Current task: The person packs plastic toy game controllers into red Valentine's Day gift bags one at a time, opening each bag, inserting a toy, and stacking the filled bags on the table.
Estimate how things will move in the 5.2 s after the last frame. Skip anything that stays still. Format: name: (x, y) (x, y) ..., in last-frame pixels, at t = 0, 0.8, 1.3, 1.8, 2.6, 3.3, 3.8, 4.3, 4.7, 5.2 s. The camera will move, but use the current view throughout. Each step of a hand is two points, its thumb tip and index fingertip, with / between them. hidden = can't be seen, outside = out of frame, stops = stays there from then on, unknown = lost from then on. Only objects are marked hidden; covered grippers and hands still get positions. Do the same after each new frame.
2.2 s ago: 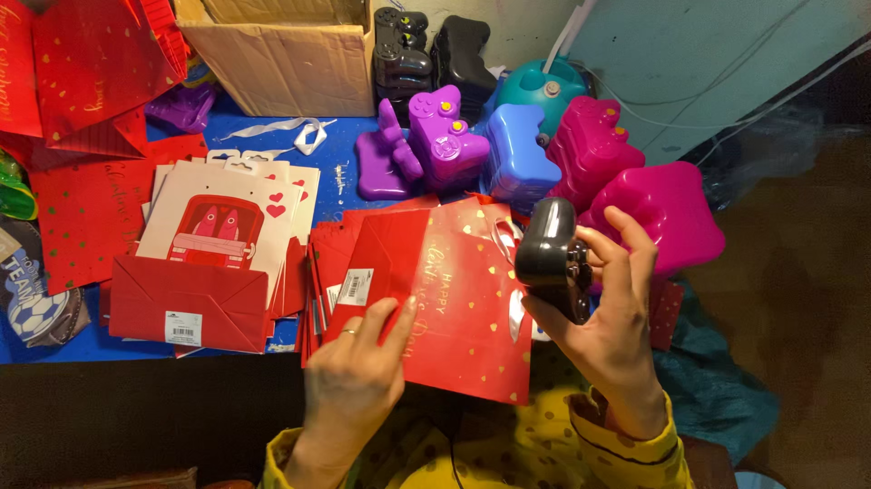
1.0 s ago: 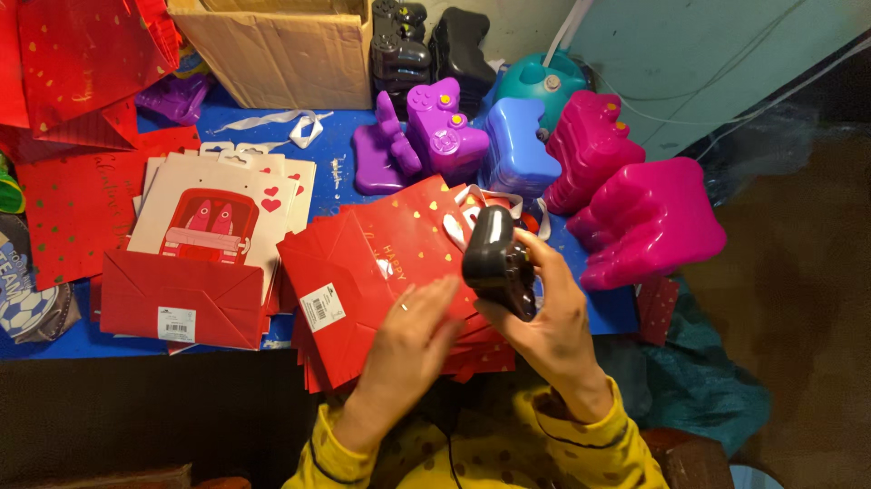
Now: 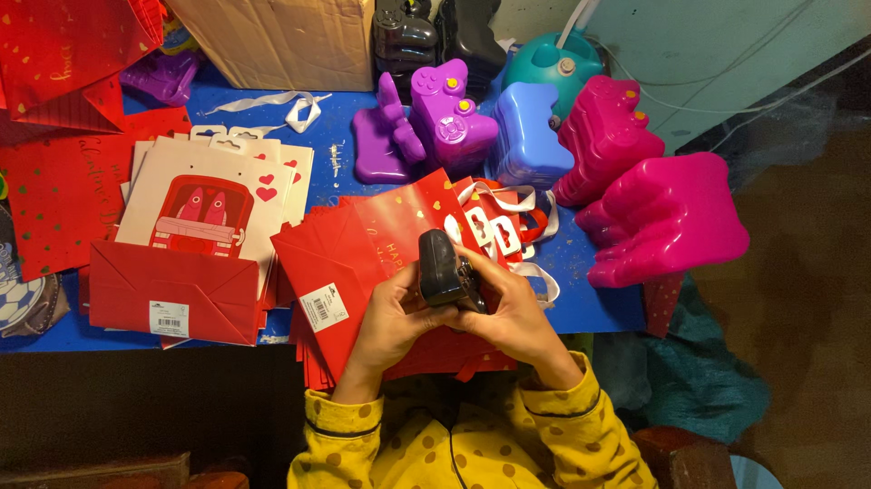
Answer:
black toy controller top half with buttons: (460, 276) (459, 281) (462, 289) (501, 244) (498, 202) outside stops
black toy controller plain bottom half: (435, 270) (435, 278) (429, 287) (402, 296) (383, 292) (371, 275) (374, 279) (368, 278) (366, 290) (378, 297)
left hand: (454, 311)/(453, 268) (456, 315)/(444, 269) (442, 318)/(444, 279) (364, 313)/(407, 256) (349, 308)/(388, 251) (334, 288)/(374, 236) (339, 292)/(379, 239) (320, 294)/(370, 239) (308, 297)/(374, 254) (321, 306)/(384, 265)
right hand: (449, 319)/(450, 246) (455, 327)/(449, 262) (473, 337)/(449, 271) (553, 230)/(487, 223) (464, 258)/(469, 175) (344, 11)/outside (386, 32)/outside (351, 120)/(334, 72) (380, 247)/(369, 229) (388, 239)/(378, 210)

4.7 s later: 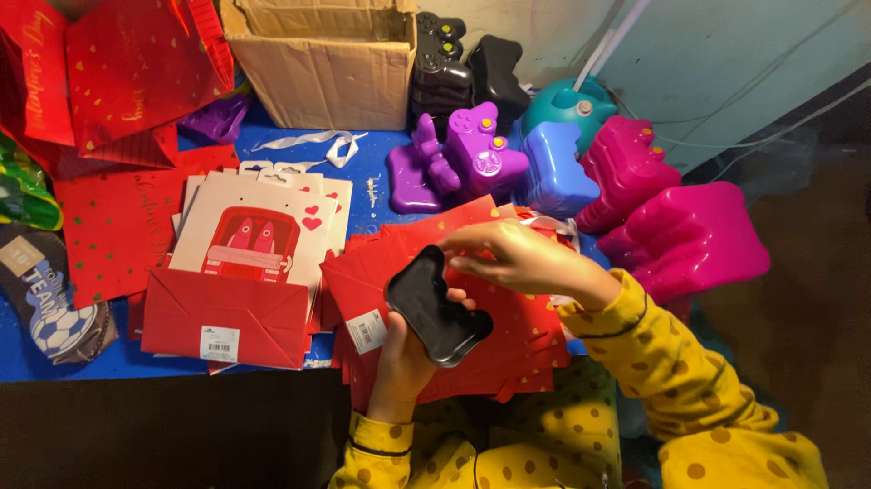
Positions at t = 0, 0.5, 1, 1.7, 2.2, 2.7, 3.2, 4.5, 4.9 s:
black toy controller plain bottom half: (437, 307) (443, 313) (423, 301) (465, 278) (448, 281) (513, 62) (500, 61) stops
red Valentine's gift bag with red handles: (143, 71) (143, 71) (143, 71) (143, 71) (143, 71) (143, 71) (143, 71) (119, 46) (254, 95)
left hand: (389, 313)/(439, 274) (399, 321)/(446, 285) (387, 290)/(439, 270) (433, 284)/(468, 266) (454, 311)/(457, 282) (449, 301)/(475, 277) (445, 291)/(477, 277) (402, 313)/(430, 282) (424, 316)/(442, 301)
right hand: (454, 266)/(441, 250) (464, 258)/(451, 232) (481, 268)/(455, 229) (521, 289)/(502, 259) (488, 334)/(501, 270) (522, 70)/(550, 27) (492, 51)/(522, 36) (116, 48)/(132, 64) (365, 210)/(368, 194)

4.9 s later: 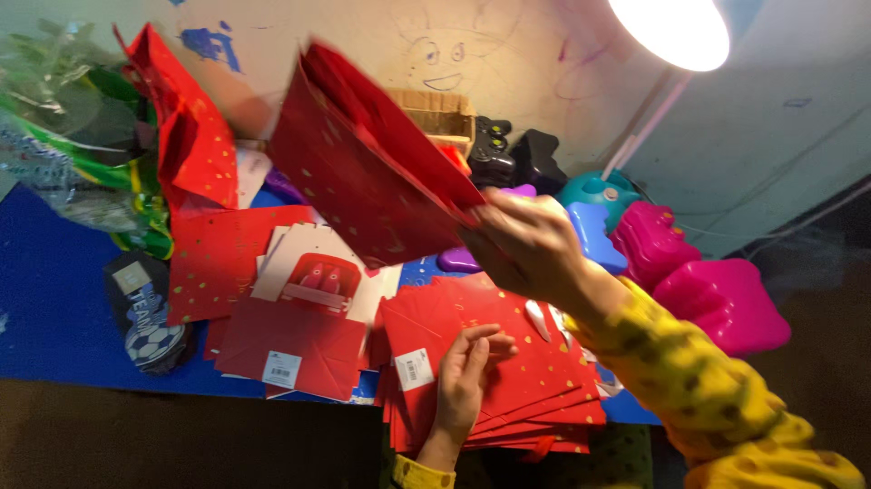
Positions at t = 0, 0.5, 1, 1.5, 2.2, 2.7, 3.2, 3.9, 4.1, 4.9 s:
red Valentine's gift bag with red handles: (374, 163) (457, 317) (483, 315) (490, 304) (436, 294) (365, 255) stops
pink toy controller top half with buttons: hidden hidden hidden hidden (524, 362) (607, 323) (544, 304) (532, 294) (548, 299) (577, 305)
pink toy controller plain bottom half: hidden hidden hidden hidden hidden (588, 319) (537, 310) (525, 299) (529, 297) (524, 303)
left hand: (480, 344)/(496, 333) (583, 417)/(565, 366) (491, 354)/(512, 304) (537, 346)/(571, 271) (502, 307)/(554, 252) (588, 314)/(565, 265) (516, 300)/(538, 291) (523, 297)/(528, 281) (555, 325)/(519, 275) (530, 328)/(527, 299)
right hand: (468, 235)/(472, 224) (599, 393)/(595, 344) (634, 356)/(637, 321) (543, 357)/(538, 347) (562, 353)/(539, 319) (632, 323)/(590, 306) (566, 311)/(563, 288) (564, 317)/(557, 284) (539, 345)/(557, 287) (584, 337)/(565, 300)

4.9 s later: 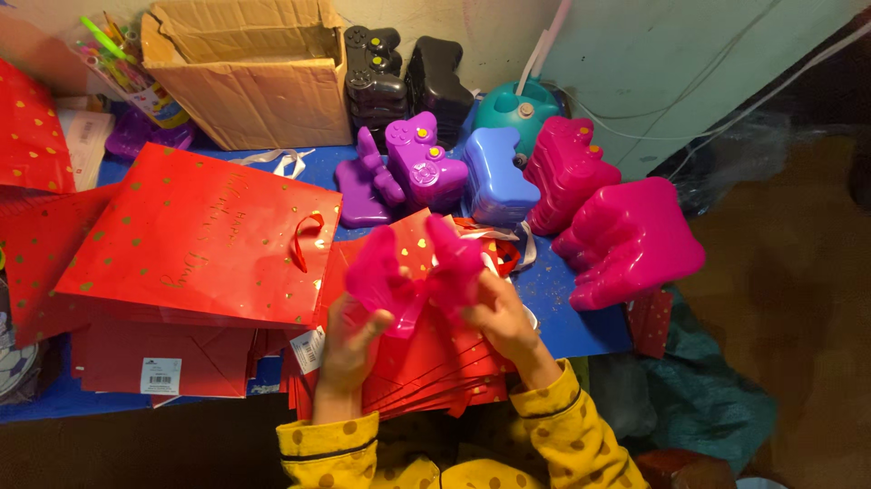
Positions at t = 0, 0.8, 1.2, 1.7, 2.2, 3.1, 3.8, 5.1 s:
pink toy controller top half with buttons: (455, 269) (484, 253) (493, 272) (564, 246) (698, 125) (570, 138) (579, 141) (579, 141)
pink toy controller plain bottom half: (382, 281) (372, 281) (378, 278) (389, 285) (400, 290) (509, 293) (590, 290) (731, 230)
stack of plain pink controller shells: (627, 242) (627, 242) (627, 242) (627, 242) (627, 242) (627, 242) (643, 257) (686, 252)
left hand: (385, 314)/(392, 273) (336, 303)/(373, 259) (346, 301)/(374, 259) (357, 302)/(388, 266) (379, 308)/(404, 276) (522, 339)/(517, 284) (613, 321)/(602, 269) (753, 297)/(762, 236)
right hand: (460, 308)/(443, 264) (516, 280)/(471, 240) (526, 316)/(492, 256) (557, 307)/(630, 236) (725, 172)/(797, 101) (551, 182)/(602, 107) (590, 192)/(642, 94) (748, 195)/(724, 162)

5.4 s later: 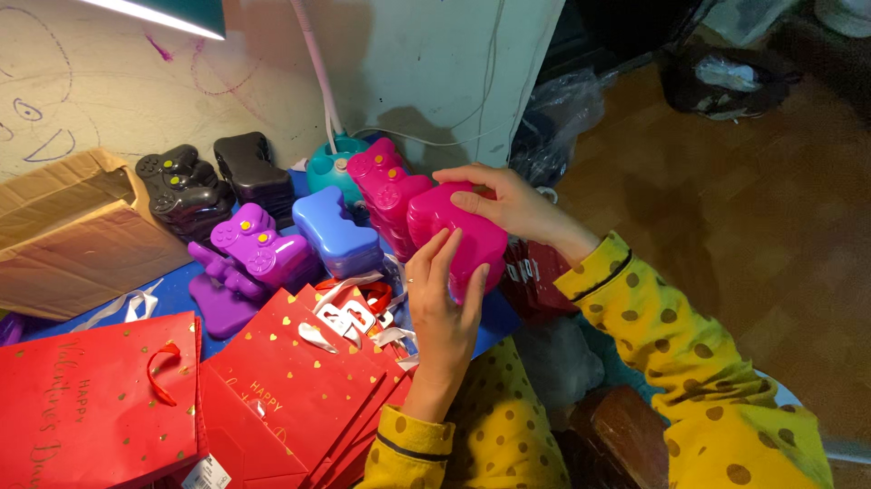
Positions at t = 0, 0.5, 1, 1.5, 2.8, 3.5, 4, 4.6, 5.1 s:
red Valentine's gift bag with red handles: (84, 410) (84, 410) (84, 410) (84, 410) (84, 410) (40, 409) (278, 433) (274, 380) (311, 445)
left hand: (483, 268)/(456, 230) (473, 277)/(440, 236) (477, 274)/(449, 233) (490, 271)/(464, 225) (277, 420)/(235, 392) outside outside (197, 470)/(172, 442) outside
right hand: (455, 202)/(436, 177) (444, 206)/(431, 174) (483, 202)/(461, 196) (491, 195)/(459, 216) (323, 445)/(272, 357) outside/(190, 470) (239, 448)/(213, 339) (285, 408)/(261, 366) (284, 379)/(278, 367)

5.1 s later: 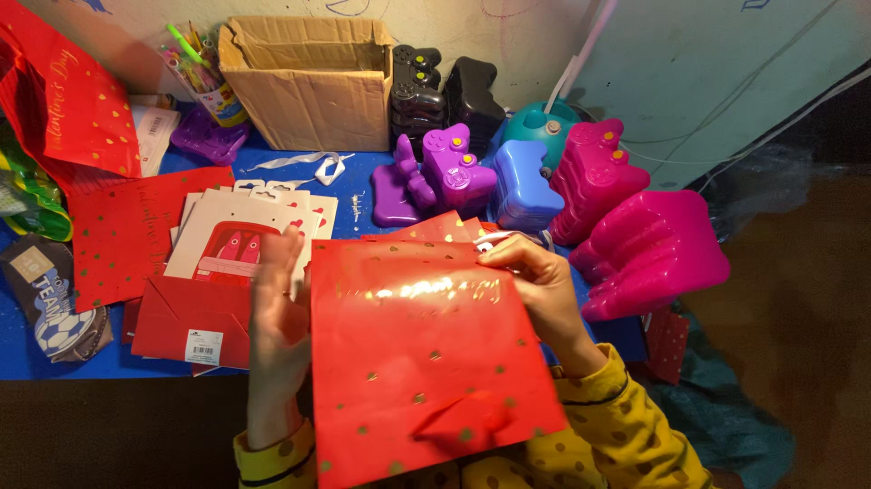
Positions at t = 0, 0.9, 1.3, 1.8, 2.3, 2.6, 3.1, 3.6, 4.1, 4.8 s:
red Valentine's gift bag with red handles: (425, 350) (409, 296) (421, 298) (422, 304) (422, 304) (422, 304) (422, 304) (422, 304) hidden hidden
creased red Valentine's gift bag: (68, 102) (68, 102) (68, 102) (68, 102) (68, 102) (46, 103) (317, 228) (380, 294) (405, 271) (392, 272)
left hand: (338, 337)/(281, 247) (359, 284)/(301, 240) (412, 300)/(387, 256) (345, 283)/(343, 264) (103, 132)/(55, 101) (25, 54)/outside (318, 316)/(316, 306) (415, 466)/(404, 416) (505, 391)/(451, 343) (405, 305)/(403, 284)
right hand: (490, 282)/(490, 268) (495, 293)/(501, 259) (405, 329)/(413, 274) (399, 330)/(411, 277) (387, 333)/(400, 278) (388, 331)/(402, 275) (424, 319)/(434, 263) (464, 335)/(467, 265) (483, 338)/(497, 285) (495, 324)/(520, 284)

